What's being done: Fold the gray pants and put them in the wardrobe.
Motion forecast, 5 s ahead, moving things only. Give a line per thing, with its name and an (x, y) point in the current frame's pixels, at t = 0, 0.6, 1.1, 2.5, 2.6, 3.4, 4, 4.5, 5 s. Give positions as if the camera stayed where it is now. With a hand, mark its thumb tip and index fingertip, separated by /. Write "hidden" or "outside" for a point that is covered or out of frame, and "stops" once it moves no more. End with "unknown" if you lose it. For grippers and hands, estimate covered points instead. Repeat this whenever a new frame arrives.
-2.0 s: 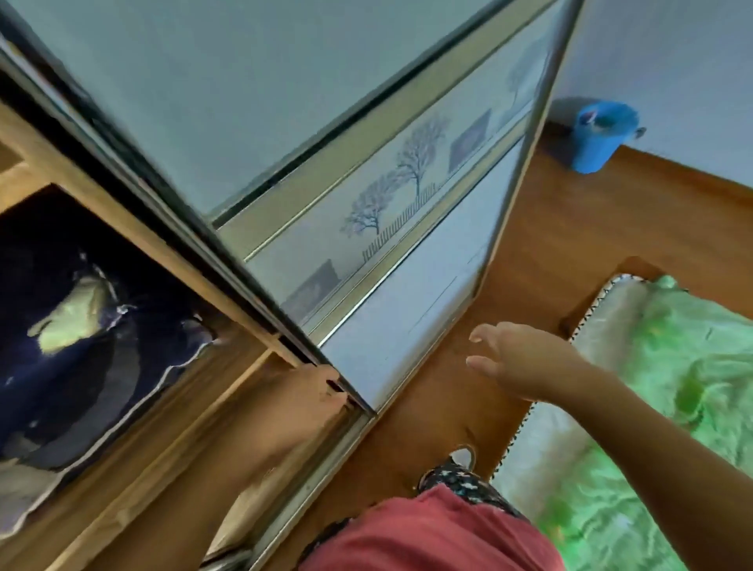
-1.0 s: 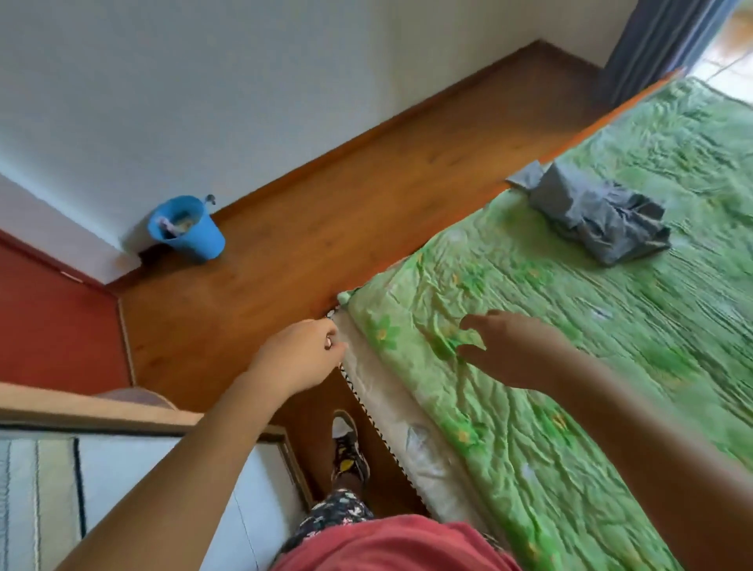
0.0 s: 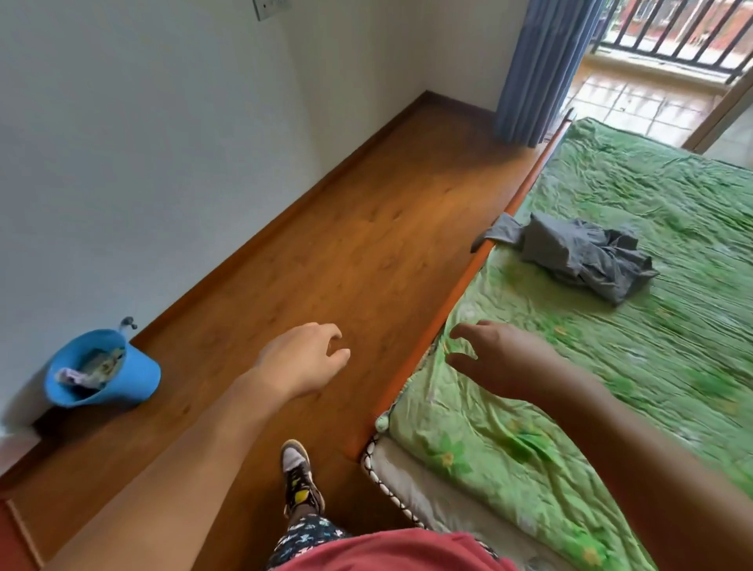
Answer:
gray pants: (579, 254) (579, 254) (579, 254) (579, 254) (579, 254) (571, 251) (567, 249) (731, 138) outside
left hand: (350, 345)/(342, 328) (169, 258)/(173, 248) (287, 178)/(292, 173) (584, 120)/(593, 129) (589, 131)/(597, 140) (630, 219)/(647, 228) (618, 217)/(622, 213) outside outside
right hand: (443, 352)/(447, 331) (244, 254)/(261, 244) (344, 187)/(358, 185) (596, 148)/(609, 166) (598, 160)/(609, 179) (628, 256)/(636, 270) (615, 248)/(613, 271) outside outside

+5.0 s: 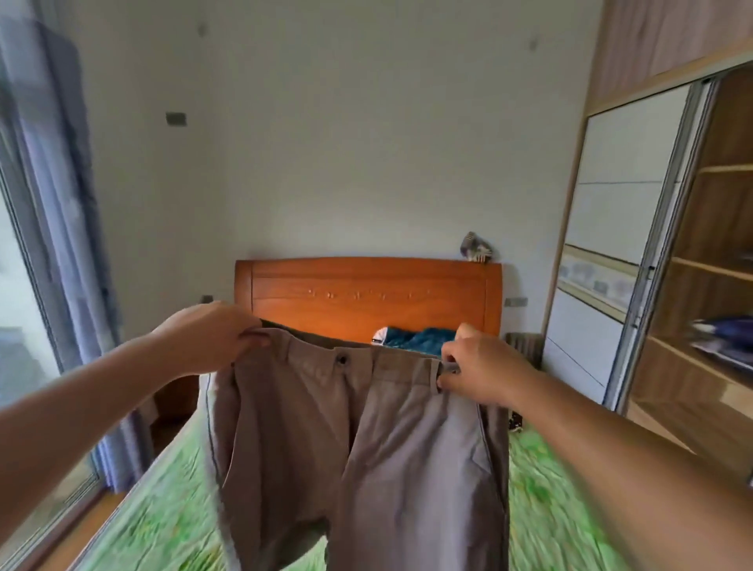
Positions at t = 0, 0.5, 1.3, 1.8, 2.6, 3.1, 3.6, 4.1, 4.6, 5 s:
gray pants: (359, 453) (394, 387) (420, 453) (392, 474) (357, 506) (358, 487) (325, 436) (343, 445) (343, 447) (302, 435)
left hand: (268, 334)/(247, 342) (276, 286)/(263, 297) (417, 317)/(415, 335) (356, 370)/(382, 363) (313, 364)/(348, 349) (305, 342)/(325, 318) (258, 281)/(279, 234) (273, 284)/(328, 253) (358, 302)/(350, 291) (308, 269)/(285, 263)
right hand: (436, 376)/(451, 372) (458, 281)/(479, 288) (425, 320)/(421, 320) (431, 344)/(423, 339) (420, 384)/(414, 394) (416, 362)/(431, 374) (388, 275)/(401, 236) (384, 298)/(395, 258) (424, 362)/(428, 373) (386, 446)/(375, 462)

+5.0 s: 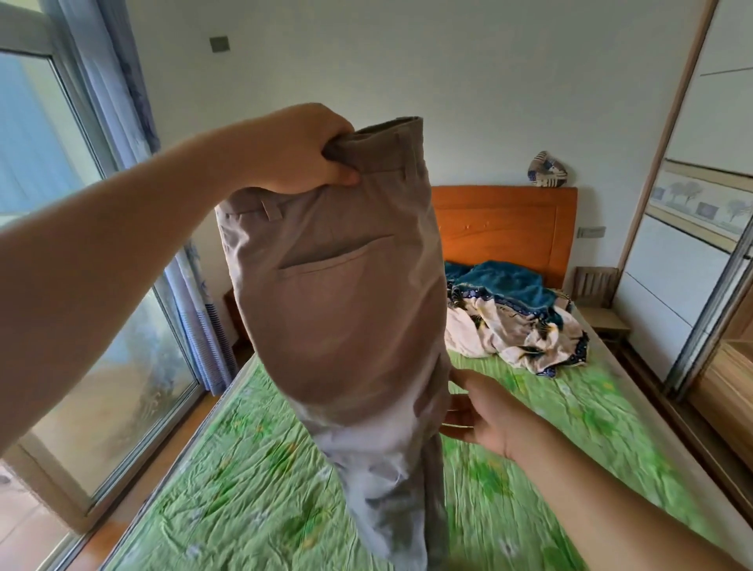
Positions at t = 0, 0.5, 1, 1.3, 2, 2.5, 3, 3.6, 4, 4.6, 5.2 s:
gray pants: (359, 341) (285, 366) (312, 393) (412, 438) hidden hidden outside (458, 539) (459, 515) outside outside
left hand: (358, 178)/(334, 170) (302, 183)/(279, 179) (291, 207)/(266, 203) (335, 189)/(309, 180) outside unknown
right hand: (441, 366)/(431, 381) (420, 351)/(403, 385) (435, 395)/(417, 372) (512, 398)/(499, 396) outside unknown

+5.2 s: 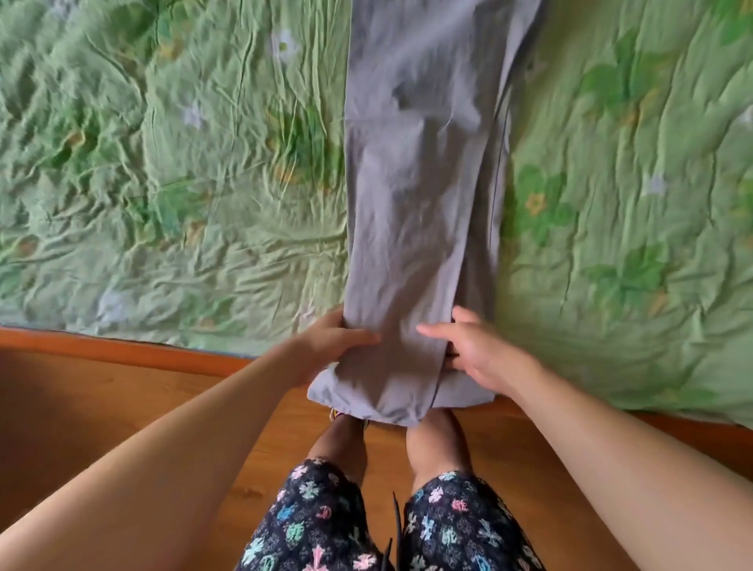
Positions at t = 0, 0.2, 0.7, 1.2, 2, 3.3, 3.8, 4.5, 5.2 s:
gray pants: (421, 188) (416, 206) (421, 224) (422, 237) (419, 221) (439, 101) (435, 125) (428, 138) (430, 149)
left hand: (379, 343)/(376, 327) (367, 379)/(367, 358) (404, 385)/(397, 368) (401, 400)/(405, 397) (363, 407)/(379, 411) (377, 229)/(374, 210) (355, 278)/(366, 284) (369, 157)/(365, 143) (388, 87)/(391, 97)
right hand: (414, 331)/(418, 318) (423, 374)/(421, 372) (471, 365)/(484, 389) (472, 395)/(480, 413) (439, 409)/(440, 404) (457, 234)/(466, 226) (481, 234)/(461, 251) (480, 156)/(495, 152) (487, 55)/(495, 59)

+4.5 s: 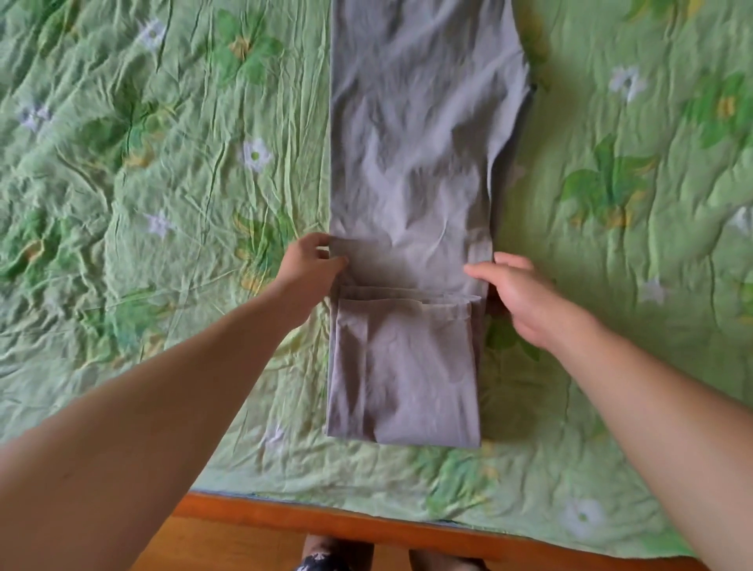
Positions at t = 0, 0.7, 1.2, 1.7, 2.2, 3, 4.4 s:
gray pants: (414, 212) (417, 222) (418, 211) (420, 210) (420, 210) (420, 210) (417, 145)
left hand: (343, 262)/(339, 246) (361, 193)/(366, 201) (367, 84)/(366, 91) (398, 80)/(391, 24) outside (385, 192)/(377, 145) (353, 293)/(354, 292)
right hand: (460, 264)/(476, 257) (462, 163)/(472, 163) (507, 54)/(483, 68) (436, 84)/(452, 36) outside (414, 207)/(421, 163) (459, 287)/(455, 280)

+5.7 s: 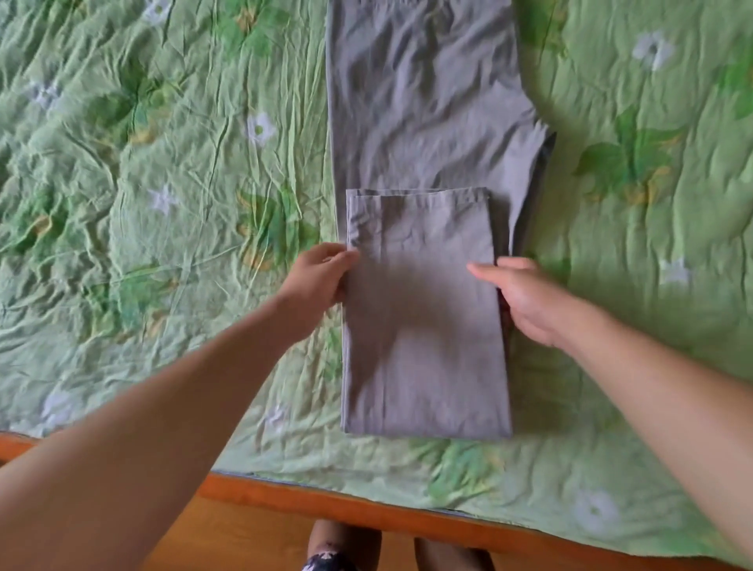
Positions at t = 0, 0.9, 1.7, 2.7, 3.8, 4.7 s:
gray pants: (426, 218) (425, 165) (422, 215) (427, 227) (423, 192) (423, 192)
left hand: (356, 256)/(359, 263) (346, 231)/(352, 237) (360, 396)/(361, 401) (342, 54)/(340, 40) (384, 63)/(372, 8) (332, 297)/(354, 276)
right hand: (463, 272)/(469, 276) (469, 216)/(464, 222) (468, 383)/(470, 386) (462, 50)/(475, 56) (415, 64)/(433, 15) (519, 259)/(510, 232)

